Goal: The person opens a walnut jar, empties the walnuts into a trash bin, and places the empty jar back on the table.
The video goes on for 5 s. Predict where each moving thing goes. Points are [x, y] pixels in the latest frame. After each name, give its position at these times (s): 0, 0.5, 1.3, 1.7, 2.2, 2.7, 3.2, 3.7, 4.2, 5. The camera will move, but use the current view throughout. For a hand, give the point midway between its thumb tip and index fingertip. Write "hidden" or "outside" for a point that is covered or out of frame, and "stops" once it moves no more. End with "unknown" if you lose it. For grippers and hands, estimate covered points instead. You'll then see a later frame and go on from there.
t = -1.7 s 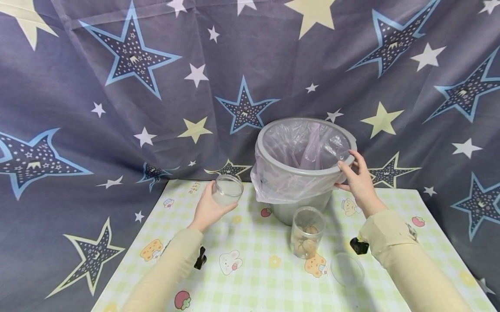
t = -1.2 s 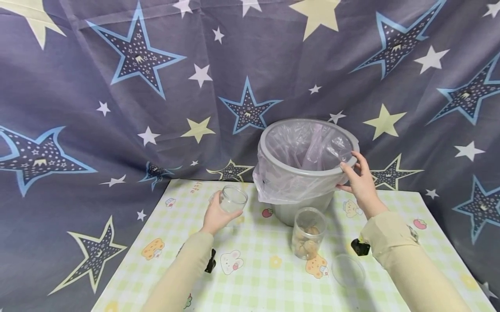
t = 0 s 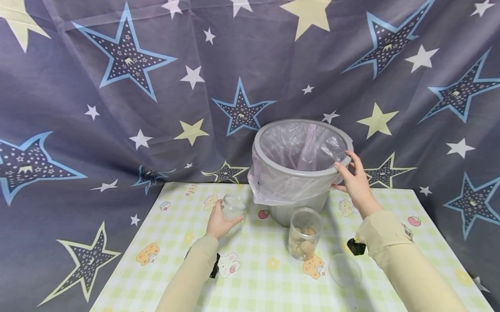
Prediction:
short empty clear jar: [234, 208] [232, 210] [222, 221] stops
left hand: [227, 207] [224, 210] [215, 215] [211, 220] [210, 220] [206, 217] [203, 210] [224, 215] [251, 227] [283, 234]

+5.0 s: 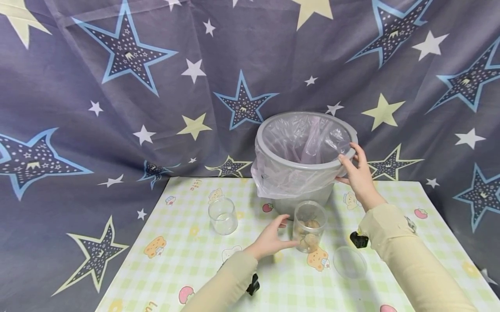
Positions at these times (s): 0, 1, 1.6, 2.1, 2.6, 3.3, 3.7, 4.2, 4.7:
tall clear walnut jar: [309, 229] [309, 228] [308, 228] [305, 231] [302, 230] [290, 230] [280, 228] [275, 229] [272, 231]
clear plastic jar lid: [310, 215] [311, 215] [310, 215] [308, 220] [304, 221] [293, 223] [284, 220] [279, 222] [277, 224]
left hand: [286, 227] [302, 223] [302, 223] [300, 226] [296, 227] [285, 228] [276, 225] [269, 227] [268, 230]
right hand: [339, 149] [339, 148] [339, 149] [340, 149] [340, 149] [339, 148] [339, 148] [340, 149] [335, 169]

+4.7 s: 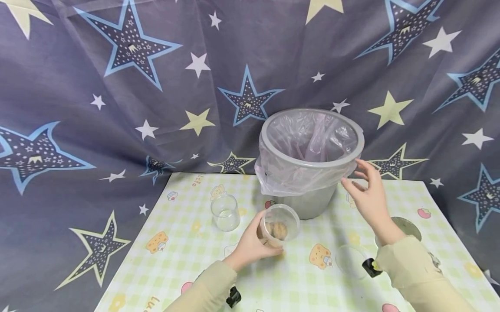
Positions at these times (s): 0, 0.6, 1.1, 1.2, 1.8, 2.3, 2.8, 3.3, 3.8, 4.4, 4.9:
tall clear walnut jar: [277, 230] [278, 236] [283, 241] [284, 241] [284, 241] [280, 242] [280, 241] [280, 248] [283, 245] stops
clear plastic jar lid: [281, 223] [287, 230] [297, 238] [298, 238] [300, 241] [298, 242] [299, 241] [297, 247] stops
left hand: [272, 228] [273, 234] [278, 238] [280, 239] [280, 240] [277, 241] [278, 242] stops
right hand: [341, 168] [300, 217] [287, 231] [287, 232] [285, 237] [284, 240] [285, 245] [283, 252] [288, 232] [287, 245] [292, 246]

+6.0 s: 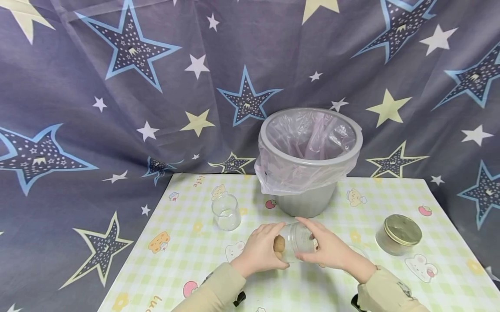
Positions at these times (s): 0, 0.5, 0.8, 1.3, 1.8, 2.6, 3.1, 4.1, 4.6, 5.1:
tall clear walnut jar: [284, 244] [284, 244] [284, 245] [284, 247] [283, 248] [282, 248] [278, 246] [261, 241] stops
clear plastic jar lid: [302, 242] [301, 241] [302, 242] [303, 246] [301, 246] [300, 247] [308, 238] [312, 256] stops
left hand: [281, 242] [280, 243] [281, 244] [281, 246] [281, 246] [281, 248] [274, 244] [256, 239] stops
right hand: [288, 233] [290, 233] [293, 227] [288, 237] [288, 244] [286, 241] [299, 236] [304, 254] [304, 253] [306, 256]

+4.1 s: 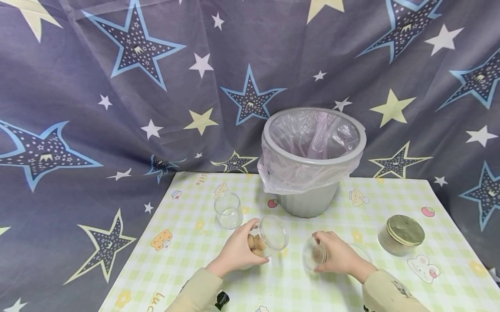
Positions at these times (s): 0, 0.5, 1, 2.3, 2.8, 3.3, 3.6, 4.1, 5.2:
tall clear walnut jar: [263, 240] [263, 240] [265, 241] [266, 242] [266, 243] [267, 242] [267, 242] [266, 242] [259, 227]
left hand: [259, 237] [259, 238] [260, 239] [261, 241] [261, 240] [261, 240] [261, 240] [260, 240] [254, 226]
right hand: [306, 253] [306, 252] [308, 256] [309, 244] [320, 213] [351, 161] [352, 144] [343, 146] [341, 146]

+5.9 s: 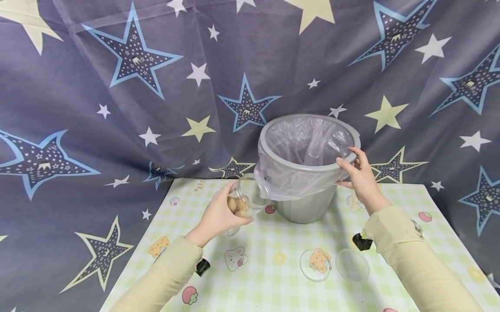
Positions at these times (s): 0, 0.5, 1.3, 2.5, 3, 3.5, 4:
tall clear walnut jar: [244, 198] [247, 169] [253, 140] [251, 136] [258, 133] stops
left hand: [240, 199] [241, 170] [251, 143] [256, 137] [263, 134] [262, 129] [260, 128]

